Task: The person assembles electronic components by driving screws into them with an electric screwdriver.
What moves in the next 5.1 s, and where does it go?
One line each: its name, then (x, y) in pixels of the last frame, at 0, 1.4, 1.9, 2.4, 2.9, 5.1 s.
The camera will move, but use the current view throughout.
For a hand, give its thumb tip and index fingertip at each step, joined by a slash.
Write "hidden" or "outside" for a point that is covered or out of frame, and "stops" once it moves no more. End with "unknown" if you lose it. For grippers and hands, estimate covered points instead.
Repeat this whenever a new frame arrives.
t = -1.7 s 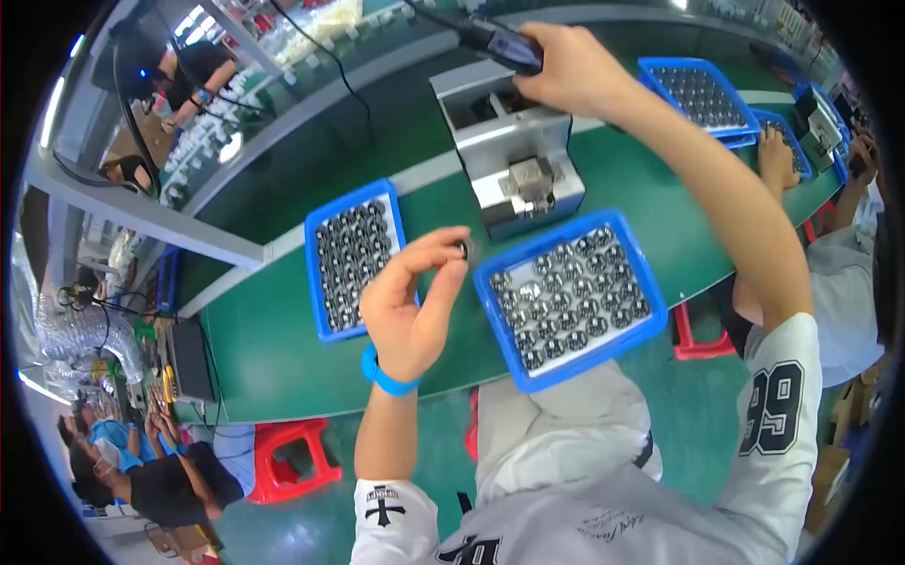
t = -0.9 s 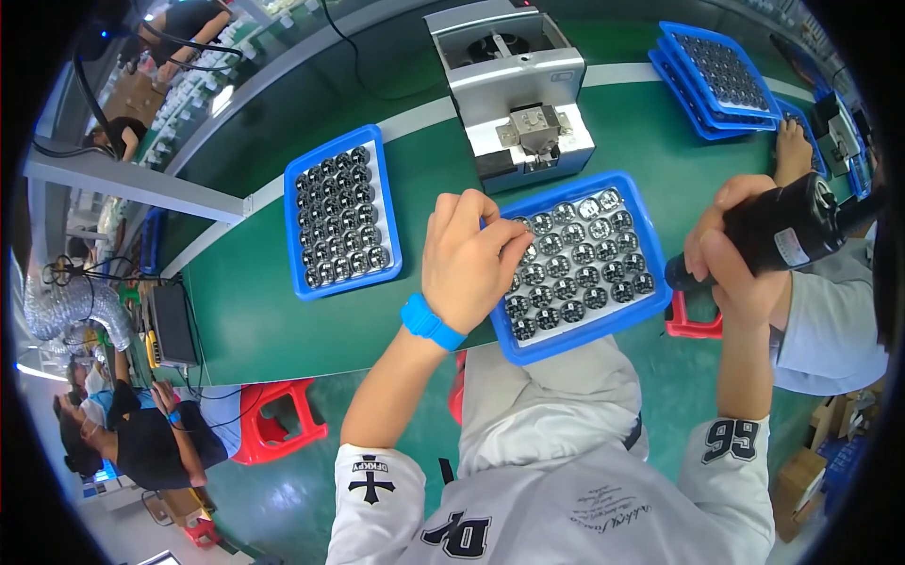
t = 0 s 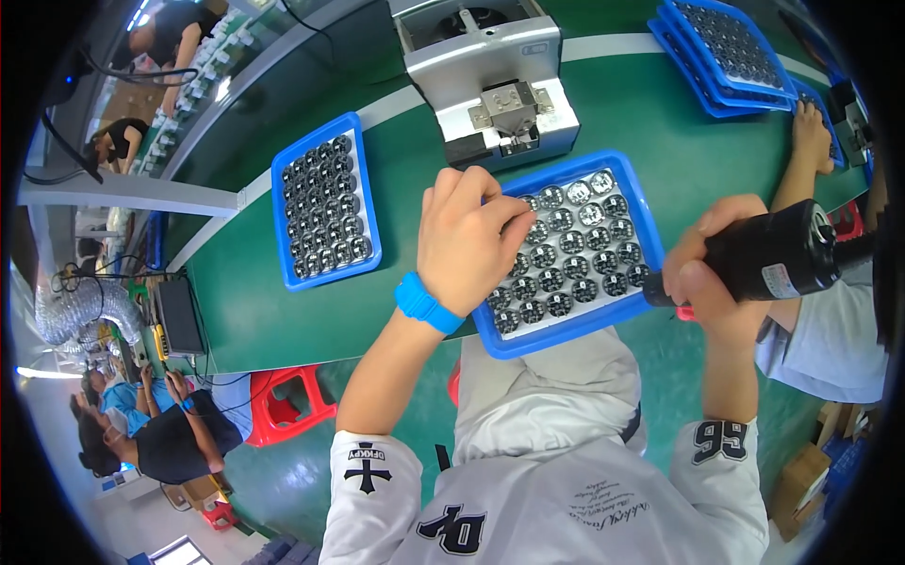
black electric screwdriver: (752, 257) (684, 60) (518, 5) (490, 24) (620, 116) outside
left hand: (524, 221)/(520, 210) (516, 288)/(508, 267) (518, 290)/(507, 268) (521, 290)/(511, 267) (518, 286)/(510, 264) (518, 283)/(512, 265)

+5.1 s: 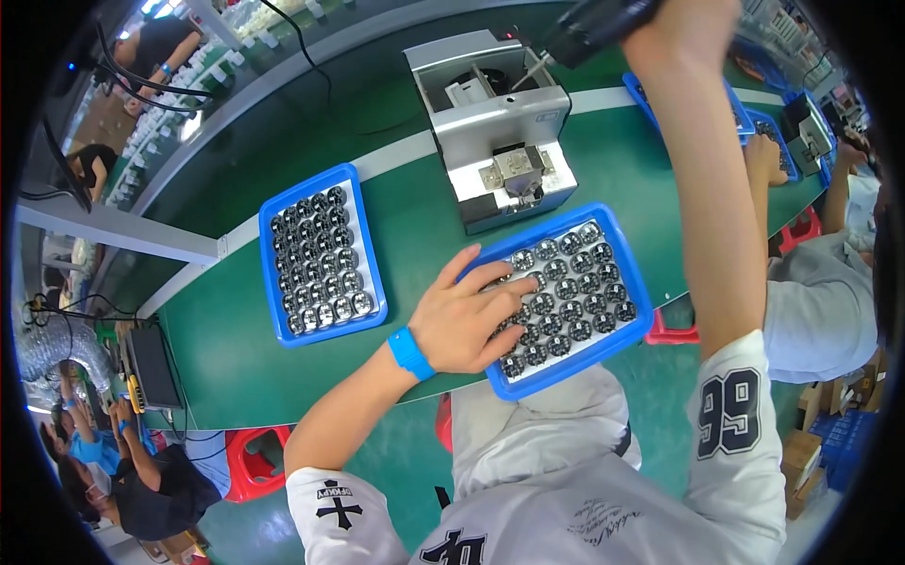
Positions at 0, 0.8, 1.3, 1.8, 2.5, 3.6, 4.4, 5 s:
black electric screwdriver: (611, 20) (529, 109) (645, 207) (621, 205) (615, 231) (518, 129) (541, 105) (519, 129)
left hand: (514, 329)/(507, 314) (516, 329)/(510, 313) (519, 329)/(519, 290) (521, 326)/(515, 294) (521, 325)/(517, 294) (515, 330)/(503, 317) (512, 327)/(508, 307) (509, 322)/(505, 306)
right hand: outside (478, 49)/(485, 40) (590, 210)/(582, 158) (558, 213)/(557, 169) (531, 241)/(551, 211) (475, 49)/(483, 50) (501, 22)/(510, 36) (467, 53)/(475, 44)

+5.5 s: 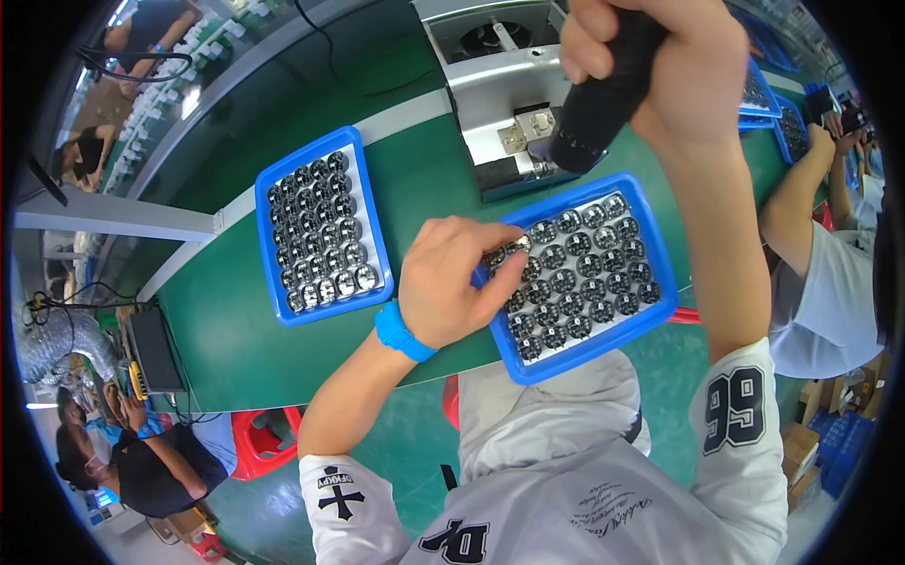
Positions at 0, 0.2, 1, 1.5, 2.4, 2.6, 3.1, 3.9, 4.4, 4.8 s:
black electric screwdriver: (619, 73) (655, 94) (559, 76) (714, 236) (659, 237) (653, 233) (661, 227) (708, 191) (577, 104) (655, 132)
left hand: (520, 267)/(515, 239) (545, 236)/(535, 202) (453, 43)/(456, 40) (514, 314)/(521, 290) (555, 322)/(555, 284) (554, 321)/(553, 283) (556, 318)/(554, 281) (560, 320)/(559, 287) (551, 324)/(555, 291) (533, 312)/(548, 286)
right hand: outside outside outside/(516, 0) (722, 223)/(701, 153) (646, 234)/(632, 160) (632, 248)/(625, 179) (591, 213)/(603, 167) (755, 136)/(693, 40) outside/(544, 29) (655, 30)/(632, 10)

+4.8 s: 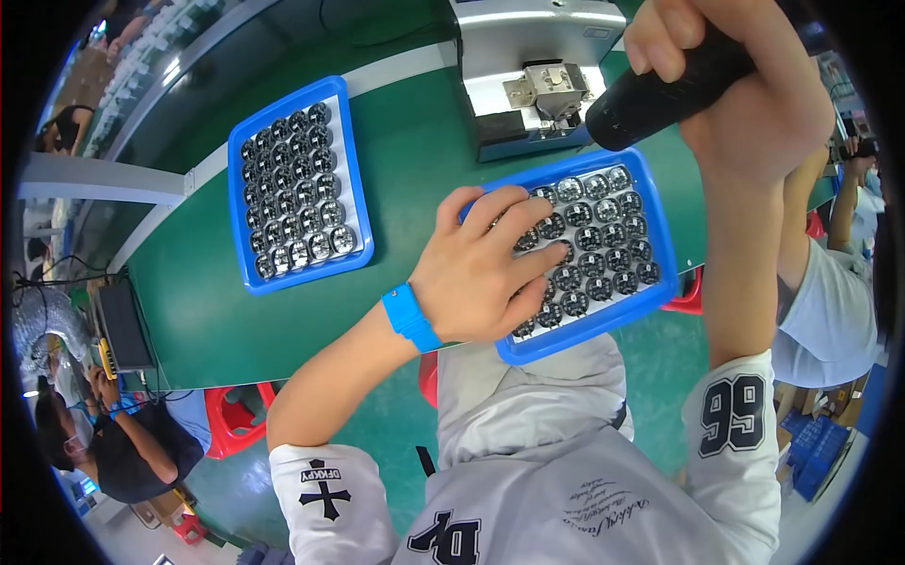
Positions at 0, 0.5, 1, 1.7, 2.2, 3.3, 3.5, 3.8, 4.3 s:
black electric screwdriver: (693, 78) (756, 140) (771, 191) (752, 235) (765, 172) outside outside outside outside
left hand: (534, 283)/(551, 255) (547, 241)/(554, 201) (555, 249)/(560, 232) (561, 306)/(558, 280) (394, 183)/(440, 202) (491, 149)/(503, 180) (540, 175)/(571, 177) (548, 138)/(578, 142) (536, 138)/(572, 145)
right hand: outside (807, 92)/outside (859, 194)/(836, 95) (848, 230)/(837, 147) (848, 159)/(745, 65) unknown

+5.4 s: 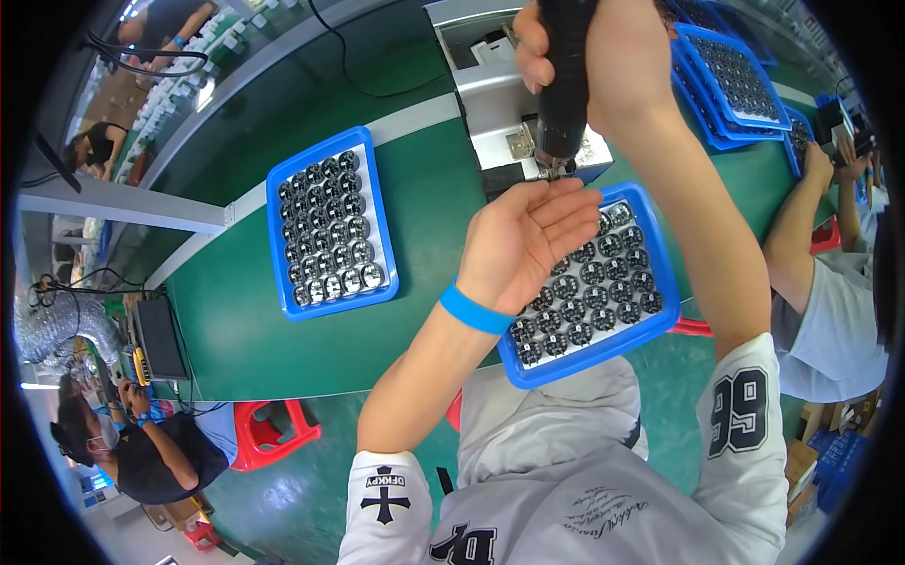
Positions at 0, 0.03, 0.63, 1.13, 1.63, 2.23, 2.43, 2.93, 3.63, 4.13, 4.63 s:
black electric screwdriver: (566, 49) (575, 50) (698, 78) (717, 90) (619, 38) (574, 65) (695, 147) (698, 267) (648, 250) (639, 264) (656, 243)
left hand: (539, 180)/(576, 184) (538, 181)/(576, 185) (525, 212)/(557, 205) (539, 216)/(567, 215) (541, 204)/(568, 194) (446, 285)/(483, 256) (438, 305)/(450, 272) (526, 322)/(550, 275) unknown
right hand: outside outside (815, 58)/(663, 2) unknown

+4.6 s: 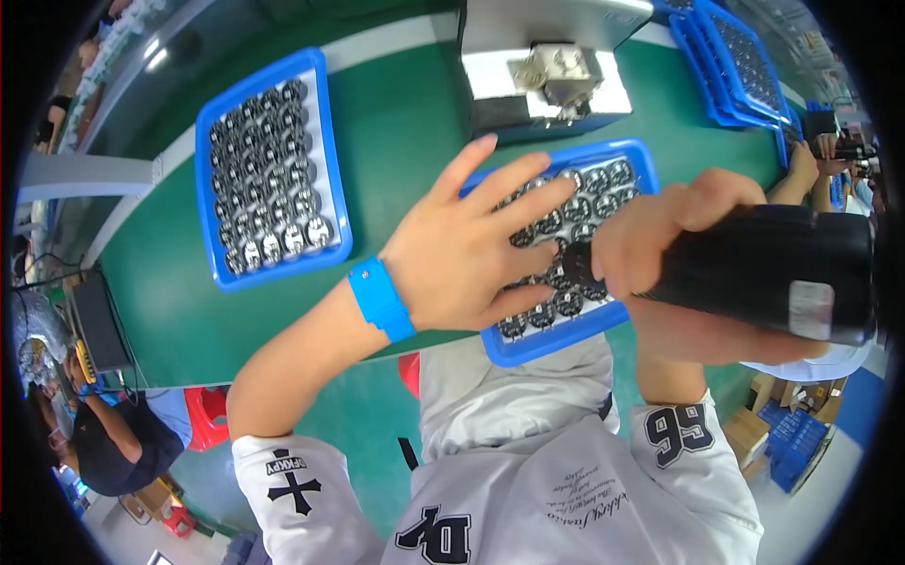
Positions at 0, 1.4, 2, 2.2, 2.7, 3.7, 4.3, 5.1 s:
black electric screwdriver: (728, 268) (740, 313) (727, 301) (722, 304) (720, 306) (805, 206) (694, 18) (715, 331)
left hand: (543, 293)/(539, 261) (536, 321)/(557, 286) stops
right hand: (843, 431)/(753, 188) (821, 432)/(783, 201) (817, 424)/(746, 189) (815, 427)/(740, 189) (810, 431)/(737, 197) unknown

